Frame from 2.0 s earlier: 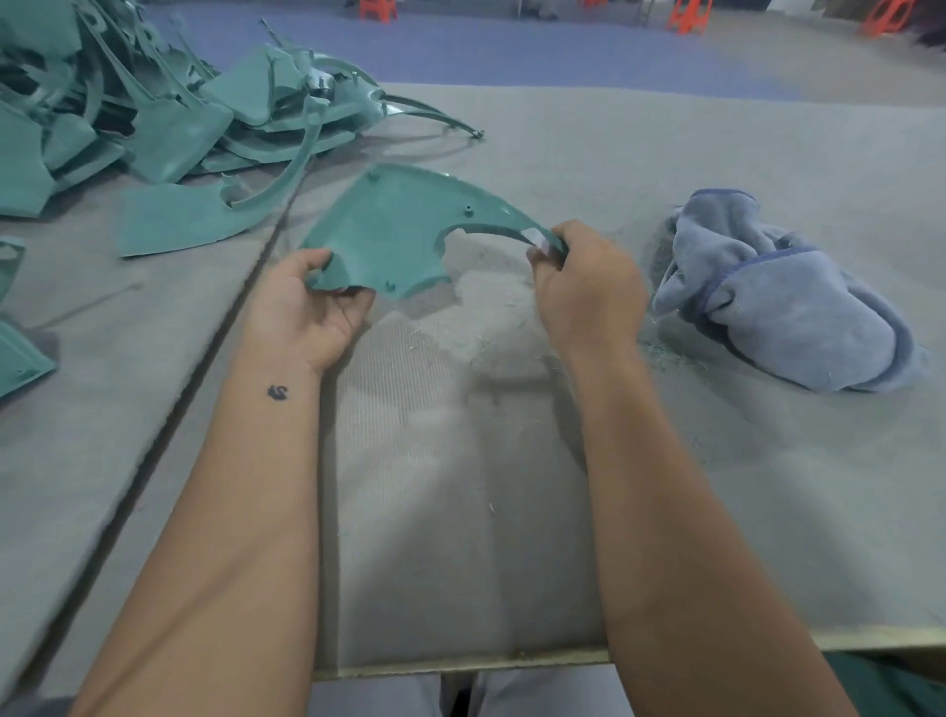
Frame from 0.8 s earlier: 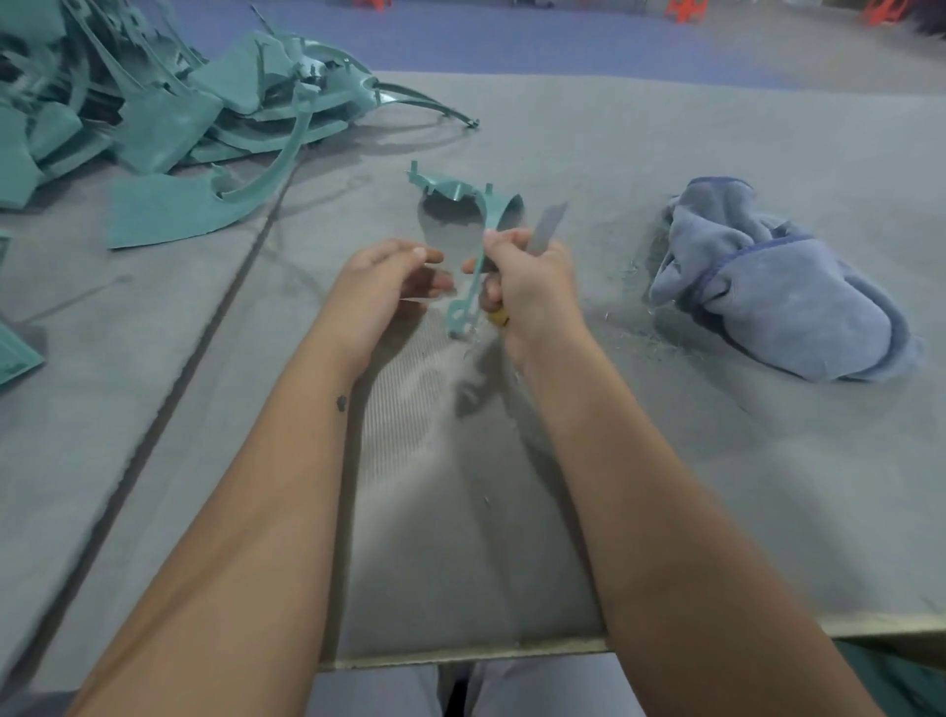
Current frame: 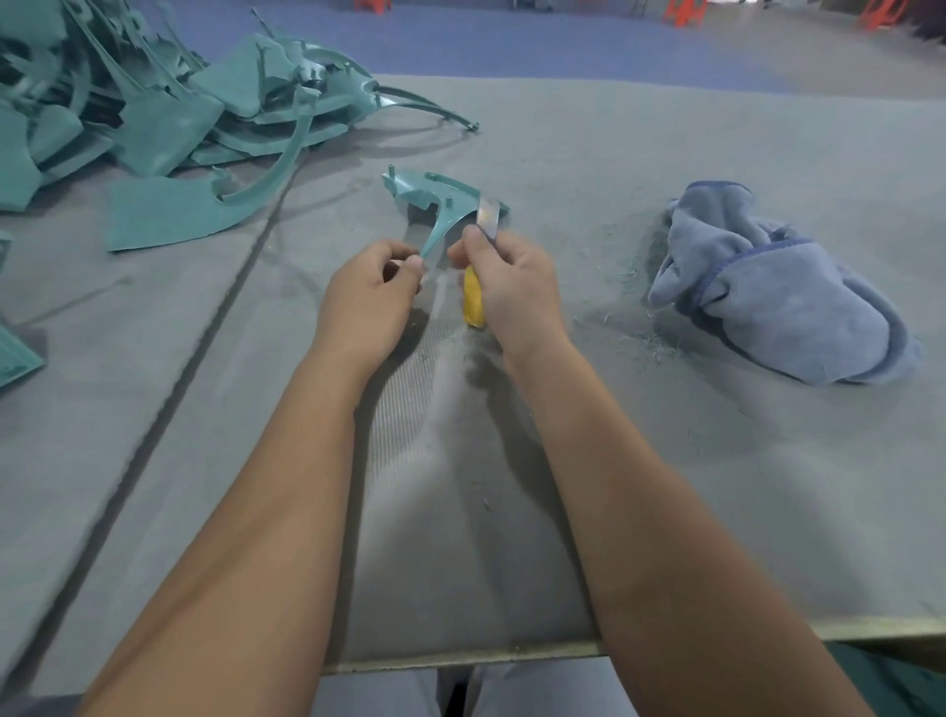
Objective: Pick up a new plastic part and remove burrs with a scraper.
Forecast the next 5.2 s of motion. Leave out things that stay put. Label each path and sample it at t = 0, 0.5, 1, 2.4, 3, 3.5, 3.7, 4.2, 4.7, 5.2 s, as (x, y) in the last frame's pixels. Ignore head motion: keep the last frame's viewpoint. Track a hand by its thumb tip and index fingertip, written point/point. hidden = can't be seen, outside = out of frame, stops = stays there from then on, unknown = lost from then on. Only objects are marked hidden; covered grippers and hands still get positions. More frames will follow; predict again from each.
teal plastic part with curved arm: (448, 207) (445, 205) (438, 193) (476, 193) (484, 195) (493, 208) (502, 211) (509, 197) stops
yellow-handled scraper knife: (477, 266) (510, 249) (479, 259) (445, 286) (443, 286) (469, 263) (476, 254) (478, 260) (449, 272) (432, 285)
left hand: (409, 252)/(423, 256) (401, 260)/(422, 293) (375, 229)/(395, 253) (356, 222)/(420, 250) (354, 223)/(439, 243) (408, 269)/(423, 258) (425, 276)/(435, 270) (415, 260)/(410, 280) (411, 264)/(402, 280) (410, 271)/(404, 282)
right hand: (470, 231)/(453, 263) (530, 209)/(486, 232) (472, 249)/(453, 260) (440, 258)/(435, 296) (442, 261)/(443, 298) (466, 238)/(456, 268) (471, 230)/(457, 256) (476, 231)/(466, 261) (451, 253)/(452, 288) (438, 260)/(443, 292)

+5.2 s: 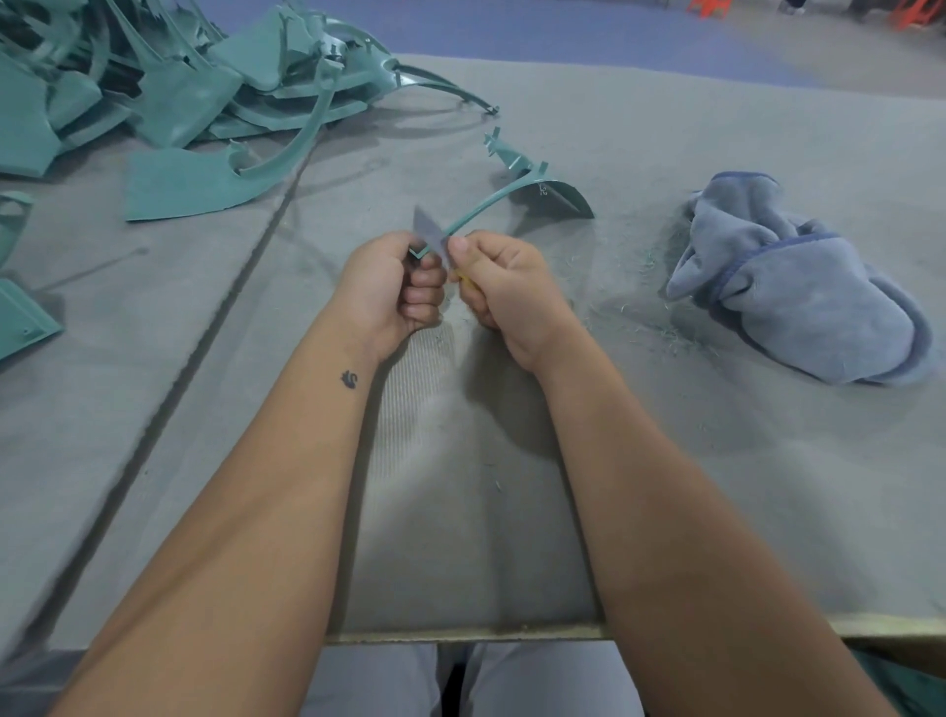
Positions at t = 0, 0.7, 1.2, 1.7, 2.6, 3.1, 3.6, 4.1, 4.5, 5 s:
teal plastic part with curved arm: (529, 180) (520, 179) (516, 190) (510, 175) (518, 186) (509, 199) (499, 185) (537, 203) (541, 203) (547, 205)
yellow-handled scraper knife: (451, 266) (501, 236) (466, 259) (460, 266) (461, 259) (494, 242) (468, 250) (463, 250) (470, 242) (483, 240)
left hand: (428, 252)/(423, 262) (415, 244)/(410, 261) (439, 260)/(444, 283) (461, 248)/(465, 265) (472, 231)/(464, 262) (434, 247)/(442, 234) (411, 226)/(434, 228) (466, 216)/(467, 261) (472, 214)/(464, 261) (473, 221)/(483, 242)
right hand: (458, 241)/(462, 273) (502, 219)/(496, 250) (468, 243)/(458, 271) (462, 252)/(460, 280) (469, 244)/(464, 267) (497, 228)/(482, 251) (468, 232)/(460, 262) (469, 233)/(471, 268) (479, 231)/(481, 267) (495, 225)/(487, 260)

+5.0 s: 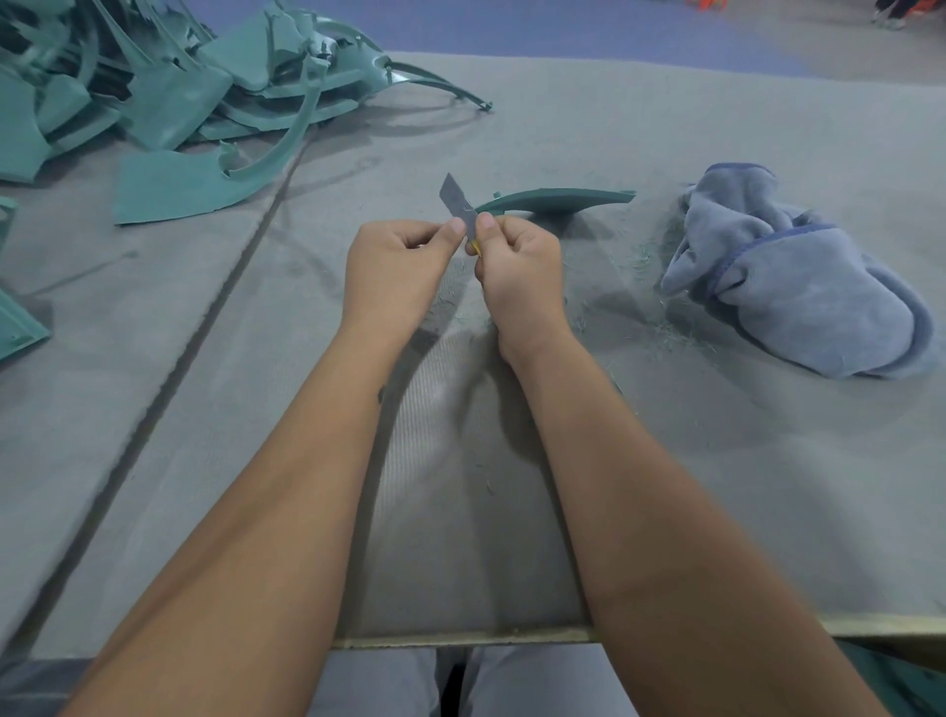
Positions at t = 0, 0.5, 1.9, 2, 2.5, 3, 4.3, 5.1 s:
teal plastic part with curved arm: (535, 200) (535, 204) (452, 215) (458, 214) (449, 207) (450, 207) (459, 211) (469, 213)
yellow-handled scraper knife: (471, 237) (513, 229) (545, 222) (535, 216) (541, 226) (544, 238) (514, 243) (478, 250)
left hand: (461, 217)/(472, 239) (459, 219)/(462, 258) (410, 244)/(406, 215) (443, 251)/(433, 204) (412, 215)/(405, 186) (410, 210)/(406, 186) (425, 224)/(419, 201) (431, 227)/(426, 196)
right hand: (484, 221)/(475, 257) (524, 213)/(512, 247) (527, 227)/(522, 230) (528, 214)/(509, 229) (552, 213)/(530, 237) (559, 230)/(544, 257) (521, 231)/(526, 266) (487, 234)/(492, 273)

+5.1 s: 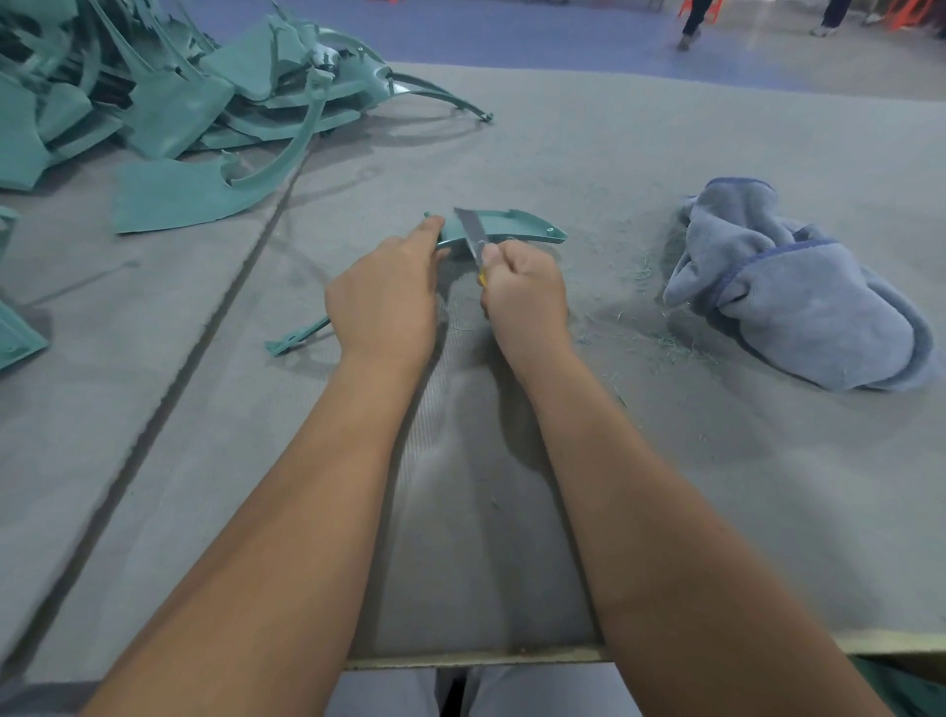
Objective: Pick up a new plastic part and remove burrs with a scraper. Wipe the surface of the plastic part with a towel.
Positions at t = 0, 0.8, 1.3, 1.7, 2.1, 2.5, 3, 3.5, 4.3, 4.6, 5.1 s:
teal plastic part with curved arm: (473, 226) (452, 157) (454, 94) (389, 31) (451, 206) (455, 216) (466, 237) (420, 277) (421, 290) (455, 275) (447, 278)
yellow-handled scraper knife: (482, 263) (518, 282) (536, 288) (536, 288) (536, 288) (536, 288) (536, 288) hidden hidden hidden hidden
blue-gray towel: (797, 290) (797, 290) (797, 290) (800, 261) (729, 277) (730, 289) (737, 234) (621, 267) (594, 267) (655, 276) (612, 256)
left hand: (435, 240)/(430, 209) (400, 207)/(386, 175) (380, 165)/(405, 144) (345, 143)/(372, 136) (411, 237)/(432, 251) (410, 249)/(432, 265) (427, 247)/(417, 258) (432, 296)/(456, 237) (434, 261)/(464, 233) (441, 307)/(462, 217) (460, 249)/(477, 210)
right hand: (491, 247)/(496, 286) (552, 236)/(542, 210) (685, 245)/(736, 158) (810, 171)/(811, 161) (631, 200)/(625, 225) (620, 242)/(627, 262) (708, 150)/(729, 142) (425, 252)/(410, 274) (404, 242)/(398, 212) (506, 206)/(531, 212) (421, 241)/(423, 170)

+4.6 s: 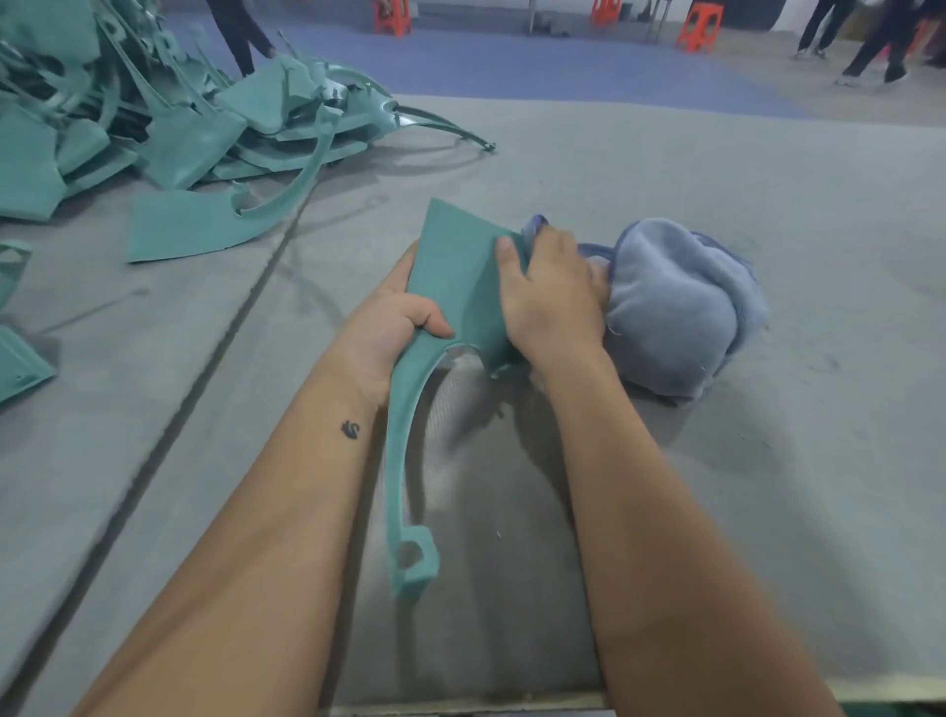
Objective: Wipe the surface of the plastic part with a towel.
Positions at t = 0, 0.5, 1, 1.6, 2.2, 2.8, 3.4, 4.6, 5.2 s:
teal plastic part with curved arm: (458, 303) (451, 306) (429, 281) (433, 261) (447, 256) (440, 272) (459, 269) (489, 305) (463, 294)
blue-gray towel: (658, 303) (614, 286) (662, 306) (650, 308) (656, 304) (650, 298) (644, 299) (682, 291) (652, 289)
left hand: (445, 334)/(466, 246) (464, 278)/(481, 240) (410, 319)/(424, 241) (422, 250)/(421, 222) (438, 241)/(444, 209) (442, 264)/(445, 229) (449, 253)/(458, 225) (485, 303)/(494, 267) (454, 283)/(460, 263)
right hand: (509, 235)/(533, 240) (425, 271)/(428, 202) (518, 267)/(517, 278) (490, 294)/(495, 267) (513, 248)/(547, 296) (560, 228)/(552, 203) (512, 274)/(509, 271) (625, 217)/(583, 248) (528, 243)/(536, 246)

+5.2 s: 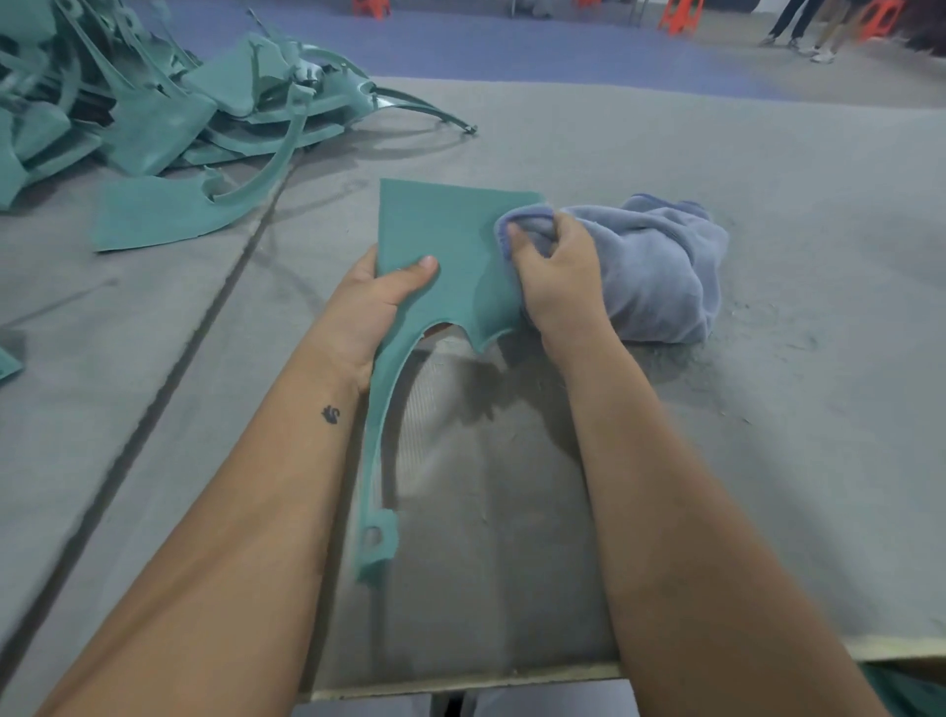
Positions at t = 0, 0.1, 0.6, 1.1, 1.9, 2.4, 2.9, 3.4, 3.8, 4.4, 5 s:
teal plastic part with curved arm: (445, 278) (456, 284) (329, 196) (356, 206) (366, 238) (434, 196) (461, 234) (450, 262) (454, 219) (452, 233) (451, 275)
blue-gray towel: (633, 269) (646, 270) (625, 268) (611, 269) (632, 269) (615, 275) (644, 276) (662, 274) (640, 274) (641, 276) (652, 267)
left hand: (435, 267)/(441, 246) (440, 262)/(451, 251) (299, 198)/(315, 181) (322, 201)/(320, 190) (354, 256)/(355, 241) (465, 276)/(458, 247) (473, 309)/(479, 287) (418, 305)/(429, 298) (475, 291)/(479, 269) (463, 294)/(465, 276) (431, 325)/(442, 314)
right hand: (509, 226)/(518, 229) (551, 204)/(541, 234) (532, 204)/(519, 235) (447, 320)/(475, 333) (521, 209)/(528, 252) (462, 257)/(483, 246) (531, 227)/(545, 238) (617, 200)/(626, 200) (535, 216)/(532, 212) (524, 224)/(560, 250) (670, 193)/(640, 203)

